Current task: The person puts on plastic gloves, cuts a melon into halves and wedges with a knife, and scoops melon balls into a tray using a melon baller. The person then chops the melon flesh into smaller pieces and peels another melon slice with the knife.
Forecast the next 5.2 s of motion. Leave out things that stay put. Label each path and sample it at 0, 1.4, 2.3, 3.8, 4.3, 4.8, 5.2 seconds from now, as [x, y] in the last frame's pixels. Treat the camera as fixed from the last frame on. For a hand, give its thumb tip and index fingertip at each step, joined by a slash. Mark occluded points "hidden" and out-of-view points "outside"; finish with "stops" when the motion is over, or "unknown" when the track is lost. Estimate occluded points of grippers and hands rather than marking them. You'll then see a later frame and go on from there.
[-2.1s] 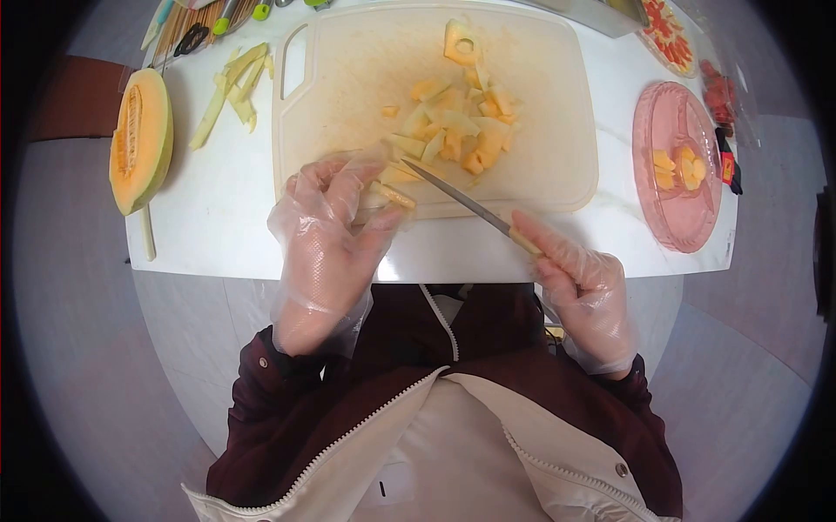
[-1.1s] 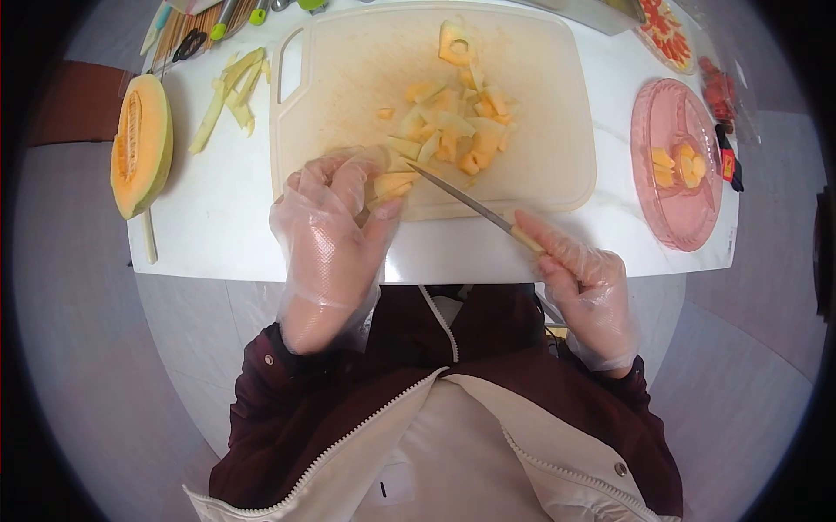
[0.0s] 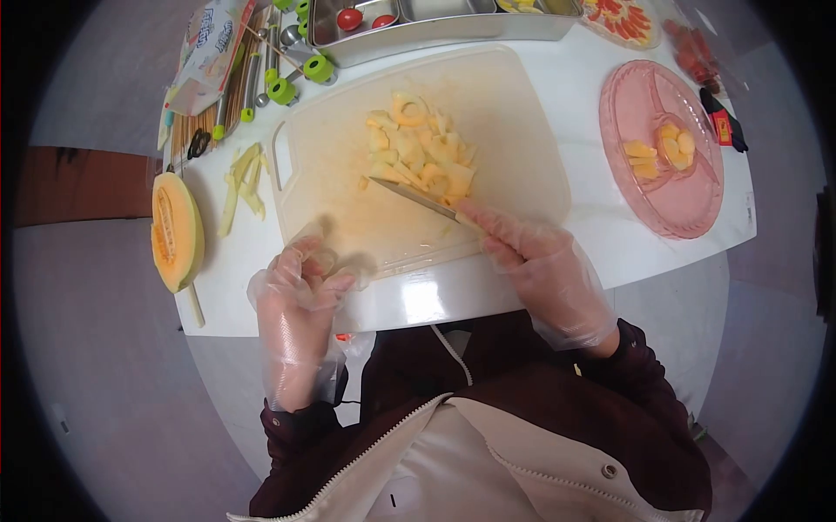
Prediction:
knife with pale wooden handle: [441, 209] [464, 207] [464, 226] [457, 225] [444, 238] [456, 247] [459, 245]
left hand: [344, 278]/[316, 247] [402, 114]/[396, 96] [360, 170]/[357, 149] [327, 236]/[327, 228] [332, 242]/[328, 225] [348, 256]/[342, 241] [324, 269]/[320, 252]
right hand: [488, 247]/[469, 205] [511, 267]/[494, 209] [512, 264]/[491, 221] [500, 265]/[479, 226] [497, 268]/[469, 231] [504, 275]/[476, 241] [500, 264]/[478, 235]

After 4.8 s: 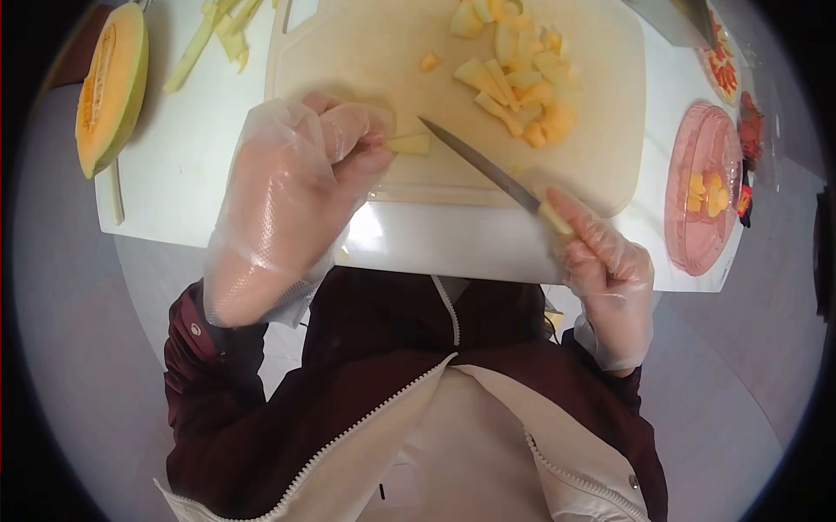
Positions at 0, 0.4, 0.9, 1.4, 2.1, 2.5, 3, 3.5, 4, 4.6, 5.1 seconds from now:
knife with pale wooden handle: [520, 196] [518, 193] [527, 186] [535, 181] [528, 187] [536, 194] [536, 183] [532, 185] [540, 200] [525, 200] [515, 210]
left hand: [373, 160]/[372, 135] [333, 172]/[326, 142] [64, 192]/[77, 110] [71, 206]/[73, 127] unknown
right hand: [567, 253]/[552, 201] [563, 237]/[547, 191] [570, 228]/[552, 190] [573, 230]/[559, 184] [570, 244]/[558, 195] [575, 244]/[561, 194] [574, 234]/[562, 189] [568, 235]/[558, 192] [584, 249]/[570, 199] [565, 253]/[548, 204] [563, 258]/[541, 212]

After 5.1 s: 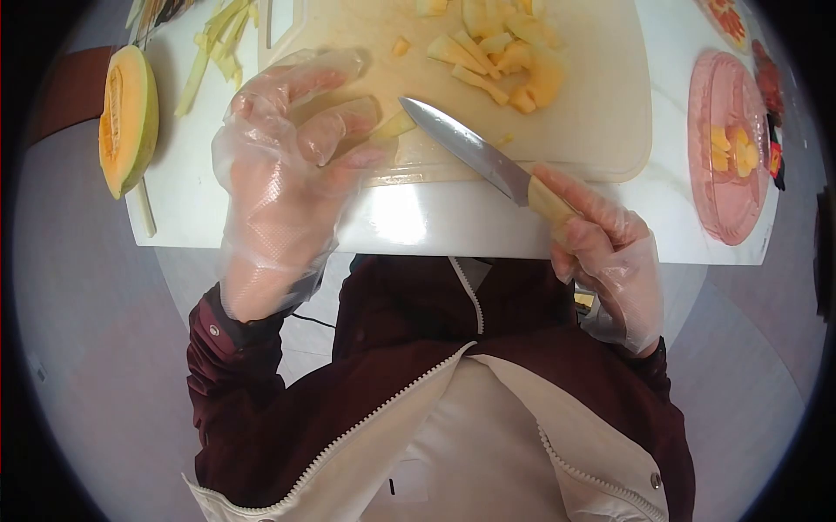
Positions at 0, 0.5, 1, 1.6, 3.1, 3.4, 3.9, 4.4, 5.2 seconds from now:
knife with pale wooden handle: [509, 179] [509, 181] [492, 171] [471, 169] [478, 190] [479, 188] [474, 180] [452, 170] [429, 169]
small pale melon wedge: [393, 127] [396, 124] [395, 124] [400, 123] [379, 130] [386, 127] [403, 126] [439, 110] [410, 102]
left hand: [376, 146]/[360, 122] [367, 151]/[362, 129] [360, 147]/[363, 120] [365, 143]/[355, 131] [332, 151]/[331, 127] [346, 153]/[343, 137] [360, 134]/[352, 141] [370, 145]/[365, 150] [383, 153]/[378, 139]
right hand: [567, 225]/[540, 179] [565, 229]/[537, 182] [551, 215]/[523, 170] [523, 218]/[496, 164] [541, 267]/[521, 183] [536, 267]/[520, 182] [530, 263]/[514, 176] [510, 248]/[492, 156] [491, 251]/[468, 161]

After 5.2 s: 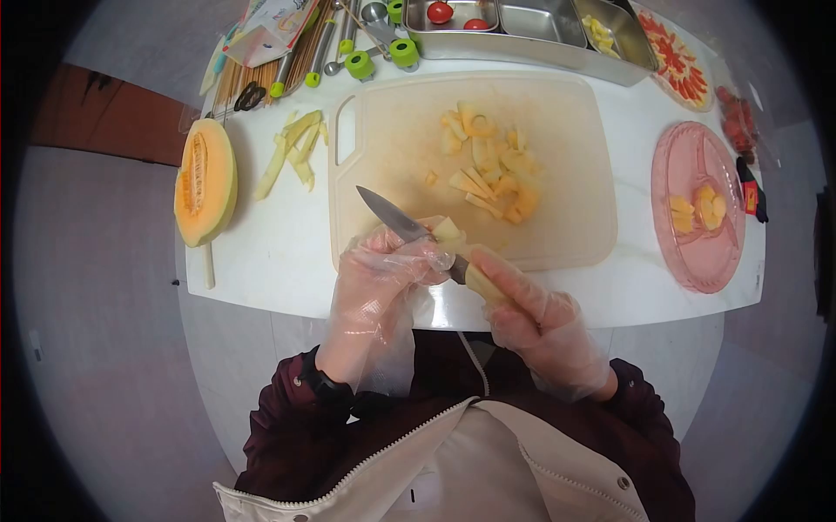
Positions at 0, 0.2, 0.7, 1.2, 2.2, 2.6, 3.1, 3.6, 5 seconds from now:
knife with pale wooden handle: [452, 265] [451, 264] [448, 260] [442, 257] [453, 242] [449, 244] [443, 253] [436, 266] [519, 247]
small pale melon wedge: [445, 231] [435, 231] [425, 222] [418, 221] [425, 221] [425, 221] [425, 221] hidden [403, 244]
thin sliver of melon rind: hidden hidden hidden hidden [309, 174] [309, 170] [320, 164] stops
left hand: [428, 253]/[422, 245] [425, 250]/[416, 244] [424, 249]/[415, 223] [421, 250]/[410, 233] [290, 175]/[286, 161] [298, 165]/[294, 151] [300, 173]/[304, 157] [410, 256]/[413, 232] [394, 246]/[393, 223]
right hand: [492, 318]/[476, 259] [491, 318]/[475, 260] [486, 309]/[472, 251] [483, 301]/[466, 243] [491, 284]/[472, 241] [490, 287]/[471, 242] [483, 295]/[464, 251] [477, 302]/[456, 257] [558, 293]/[544, 246]

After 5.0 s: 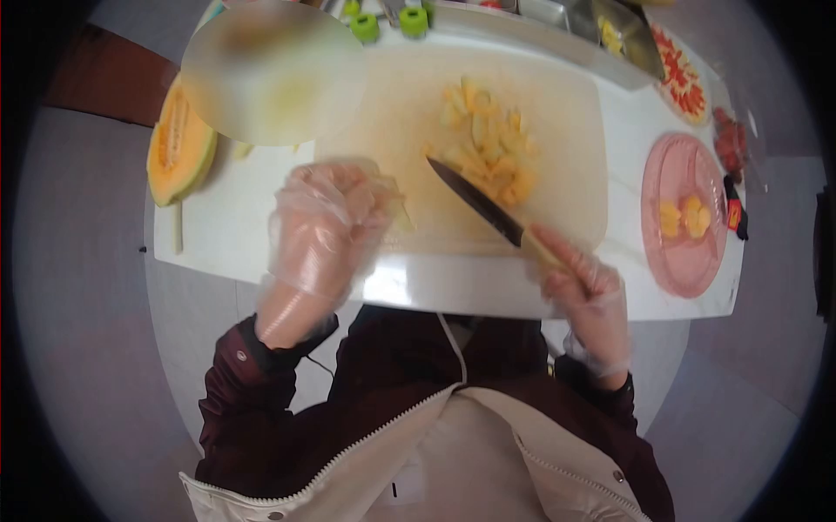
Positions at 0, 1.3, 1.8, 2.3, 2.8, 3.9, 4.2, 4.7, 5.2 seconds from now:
knife with pale wooden handle: [511, 230] [489, 270] [486, 270] [488, 269] [491, 265] [495, 262] [494, 260] [490, 256] [496, 260]
small pale melon wedge: [398, 211] [410, 221] [414, 214] [415, 212] [413, 220] [412, 214] [411, 211] [414, 211] [421, 217]
left hand: [381, 216]/[383, 191] [384, 263]/[406, 235] [386, 262]/[410, 230] [391, 264]/[418, 234] [392, 267]/[424, 236] [387, 263]/[416, 239] [386, 259]/[417, 236] [386, 262]/[419, 235] [385, 268]/[420, 235]
right hand: [547, 280]/[537, 231] [523, 320]/[508, 277] [525, 322]/[506, 275] [527, 320]/[511, 276] [539, 305]/[515, 272] [547, 297]/[516, 258] [540, 302]/[515, 257] [546, 294]/[512, 255] [539, 296]/[528, 265]

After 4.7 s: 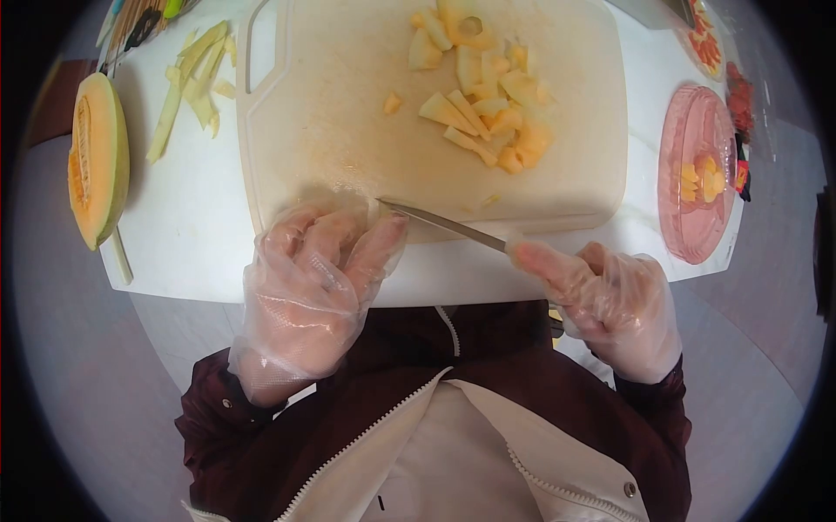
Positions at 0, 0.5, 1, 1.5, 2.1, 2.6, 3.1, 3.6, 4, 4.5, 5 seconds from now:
knife with pale wooden handle: [491, 241] [498, 243] [495, 236] [489, 248] [483, 250] [486, 238] [487, 240] [483, 248] [466, 233] [493, 248] [483, 248]
left hand: [356, 260]/[395, 225] [357, 268]/[397, 224] [358, 269]/[391, 224] [362, 275]/[393, 227] [361, 272]/[389, 226] [359, 273]/[388, 227] [368, 274]/[391, 235] [364, 267]/[389, 227] [359, 269]/[388, 227] [356, 273]/[381, 238] [364, 265]/[388, 229]
right hand: [560, 284]/[523, 247] [552, 288]/[539, 250] [550, 279]/[525, 233] [545, 296]/[525, 252] [557, 289]/[522, 254] [551, 289]/[515, 239] [546, 289]/[526, 247] [558, 294]/[514, 253] [538, 277]/[502, 238] [544, 293]/[529, 245] [557, 294]/[519, 248]

